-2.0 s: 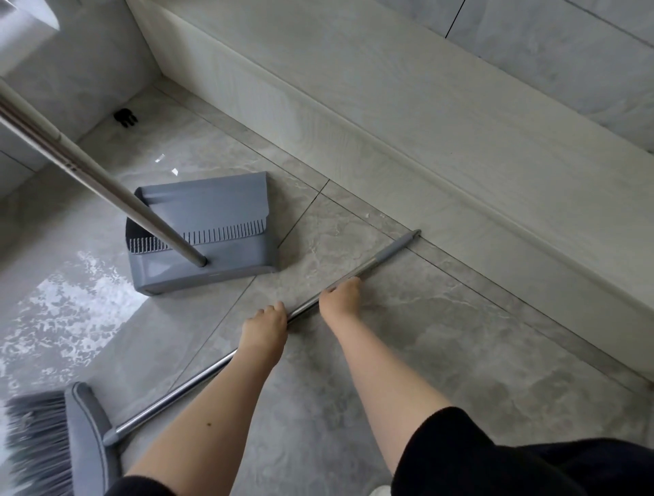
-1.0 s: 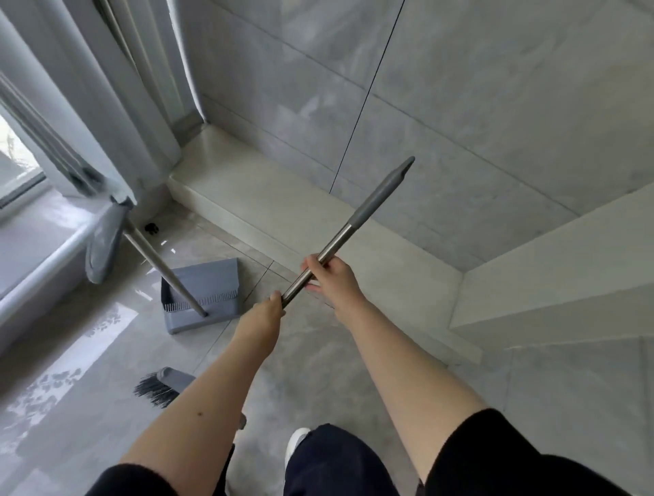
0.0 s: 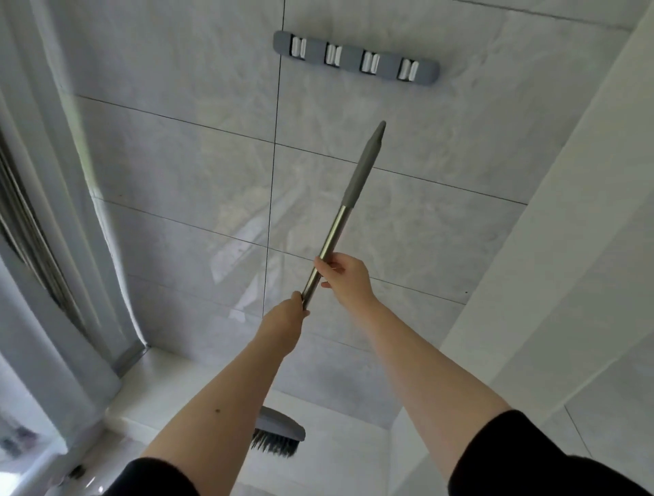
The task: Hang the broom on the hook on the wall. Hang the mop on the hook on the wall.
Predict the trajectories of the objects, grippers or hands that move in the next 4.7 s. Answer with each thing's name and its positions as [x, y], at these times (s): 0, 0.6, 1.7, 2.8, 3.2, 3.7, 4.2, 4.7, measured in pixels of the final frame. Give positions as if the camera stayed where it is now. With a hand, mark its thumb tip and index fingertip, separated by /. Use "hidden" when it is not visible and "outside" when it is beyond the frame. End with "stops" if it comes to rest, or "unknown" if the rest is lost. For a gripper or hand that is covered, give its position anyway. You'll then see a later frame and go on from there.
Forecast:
grey broom with steel handle: [305, 302] [314, 192] [300, 123] [300, 123] [293, 125] [293, 125] [293, 125] hidden
left hand: [306, 307]/[298, 309] [312, 182]/[304, 188] [295, 125]/[289, 132] [294, 117]/[286, 124] [270, 156]/[261, 149] [151, 248]/[139, 250] outside unknown
right hand: [315, 258]/[314, 265] [310, 131]/[311, 142] outside/[305, 9] [299, 29]/[307, 38] [276, 114]/[279, 111] [188, 238]/[184, 220] outside unknown

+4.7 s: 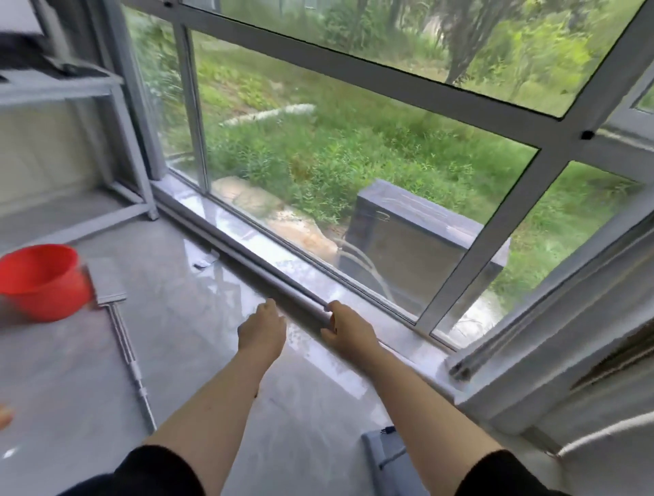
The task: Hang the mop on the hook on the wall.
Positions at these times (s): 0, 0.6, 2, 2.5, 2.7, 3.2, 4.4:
white flat mop with steel handle: [127, 350] [127, 350] [127, 350] [127, 350] [119, 378] [95, 348] [43, 224]
left hand: [280, 311]/[272, 309] [112, 318]/[106, 321] [129, 421]/[129, 424] [158, 434]/[150, 436] [158, 433]/[156, 435] [138, 405]/[131, 408] [44, 240]/[45, 247]
right hand: [322, 328]/[326, 309] [176, 309]/[178, 293] [156, 401]/[152, 398] [163, 412]/[153, 412] [165, 406]/[146, 408] [143, 388]/[121, 389] [66, 226]/[63, 224]

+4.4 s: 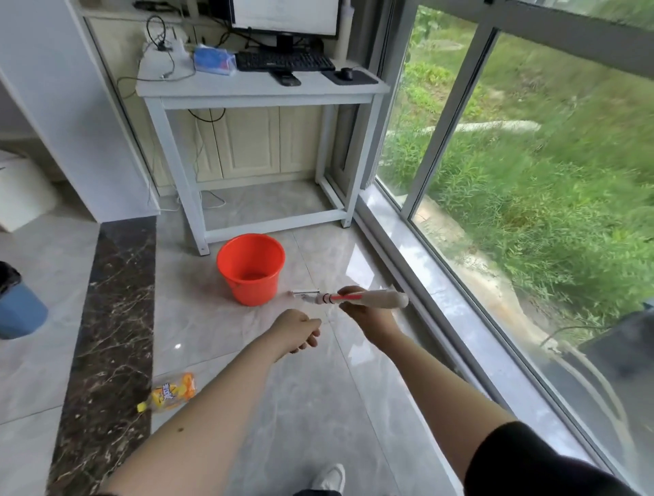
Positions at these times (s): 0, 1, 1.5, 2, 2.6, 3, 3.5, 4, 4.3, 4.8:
white flat mop with steel handle: [322, 298] [394, 244] [530, 397] hidden hidden hidden hidden hidden hidden hidden
left hand: [318, 321]/[318, 335] [413, 228]/[411, 227] [628, 454]/[626, 444] unknown
right hand: [341, 307]/[339, 300] [454, 146]/[455, 151] outside unknown

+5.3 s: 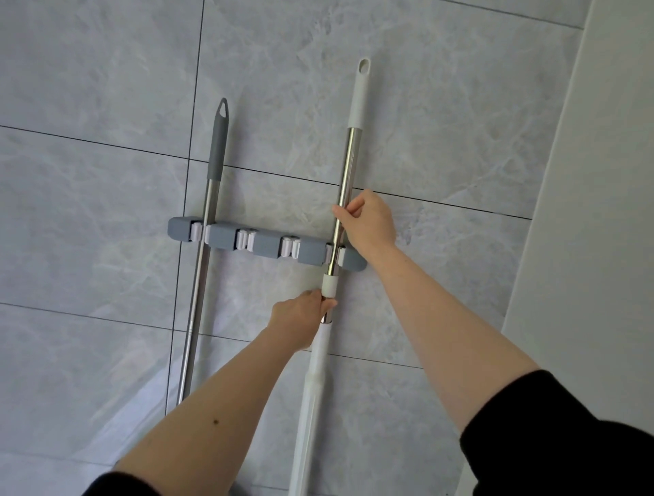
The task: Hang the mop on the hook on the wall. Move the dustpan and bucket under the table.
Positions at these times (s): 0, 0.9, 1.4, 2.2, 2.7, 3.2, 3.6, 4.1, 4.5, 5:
left hand: [323, 303]/[321, 298] [273, 334]/[260, 339] [114, 393]/[97, 386] unknown
right hand: [336, 204]/[349, 210] [292, 272]/[295, 260] [174, 348]/[183, 329] outside unknown

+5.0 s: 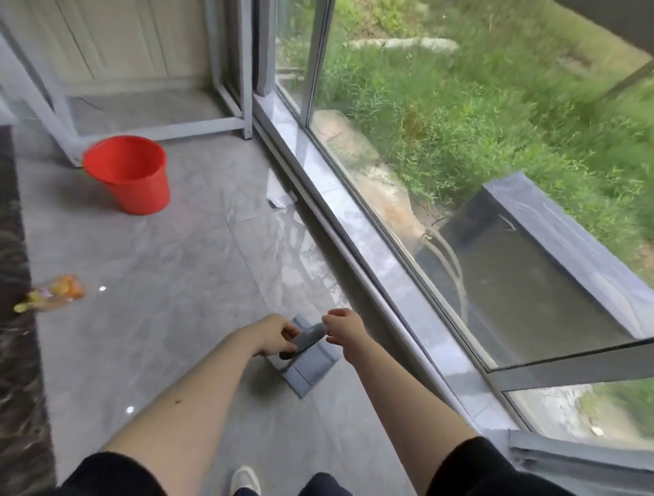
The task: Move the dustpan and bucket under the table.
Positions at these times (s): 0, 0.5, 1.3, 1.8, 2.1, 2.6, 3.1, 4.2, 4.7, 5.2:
grey long-handled dustpan: [305, 358] [227, 297] [165, 241] [174, 212] [180, 186] [193, 148] [217, 141] [231, 141] stops
left hand: [293, 347]/[301, 343] [186, 258]/[197, 254] [72, 162]/[84, 160] [86, 111]/[93, 110] [87, 95]/[92, 93] [94, 113]/[98, 114] [91, 159]/[94, 163] [89, 171]/[95, 181] [93, 174]/[80, 175] [85, 133]/[79, 135]
right hand: [325, 320]/[325, 315] [217, 226]/[217, 234] [82, 143]/[110, 142] [106, 105]/[122, 101] [121, 87]/[129, 77] [113, 95]/[120, 89] [120, 134]/[131, 129] [125, 159]/[130, 159] [123, 160]/[128, 160] [125, 150]/[130, 152]

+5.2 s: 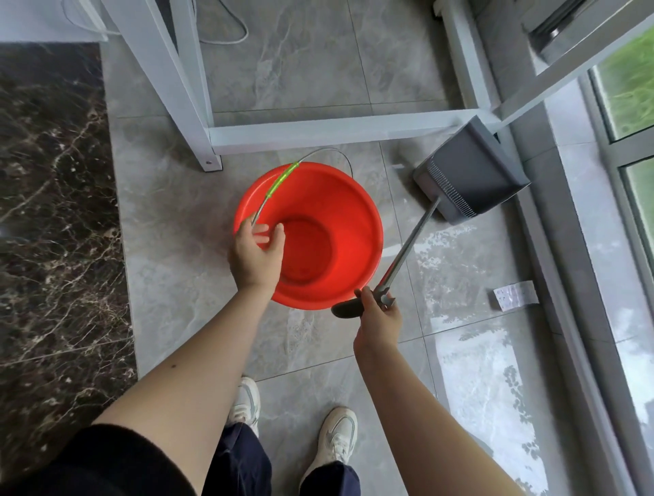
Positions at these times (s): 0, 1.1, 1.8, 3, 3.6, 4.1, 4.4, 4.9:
grey long-handled dustpan: [471, 173] [453, 297] hidden hidden outside outside outside outside
red plastic bucket: [309, 235] [282, 312] outside outside outside outside outside outside
left hand: [279, 223]/[260, 215] [268, 291]/[287, 288] outside unknown
right hand: [361, 289]/[366, 289] [517, 254]/[498, 268] unknown

